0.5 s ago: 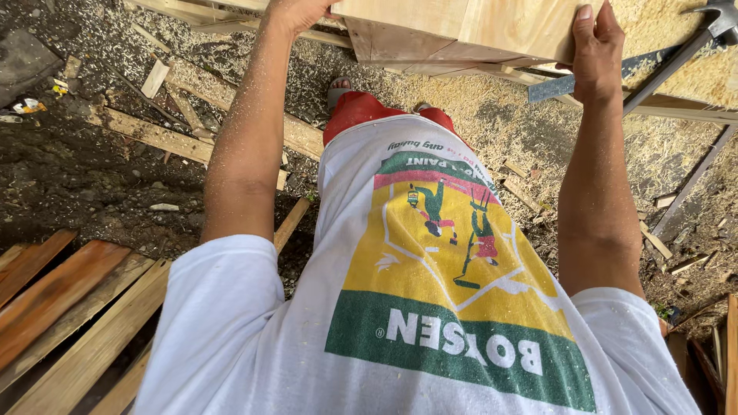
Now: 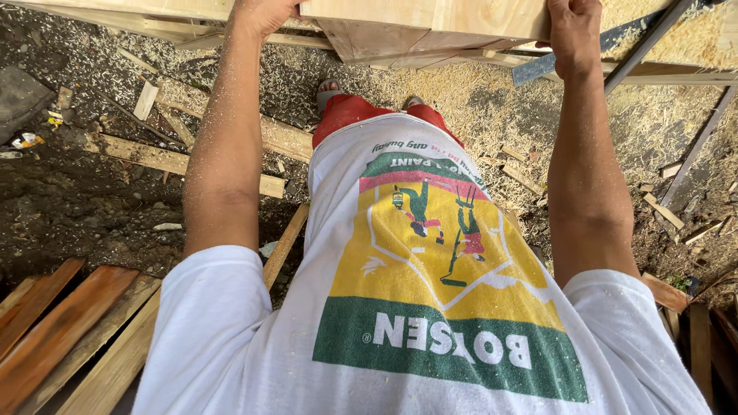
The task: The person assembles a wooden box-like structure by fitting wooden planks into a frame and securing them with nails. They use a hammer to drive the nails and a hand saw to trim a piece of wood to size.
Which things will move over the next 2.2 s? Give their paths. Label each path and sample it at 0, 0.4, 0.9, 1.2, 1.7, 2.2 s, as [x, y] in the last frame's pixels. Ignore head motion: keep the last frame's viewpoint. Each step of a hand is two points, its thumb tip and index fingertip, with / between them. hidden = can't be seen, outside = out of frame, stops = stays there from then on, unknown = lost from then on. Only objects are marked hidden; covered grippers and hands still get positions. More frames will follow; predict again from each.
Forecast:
right hand: outside outside [525, 57]/[553, 27] [505, 47]/outside [500, 51]/outside [506, 50]/[550, 6]

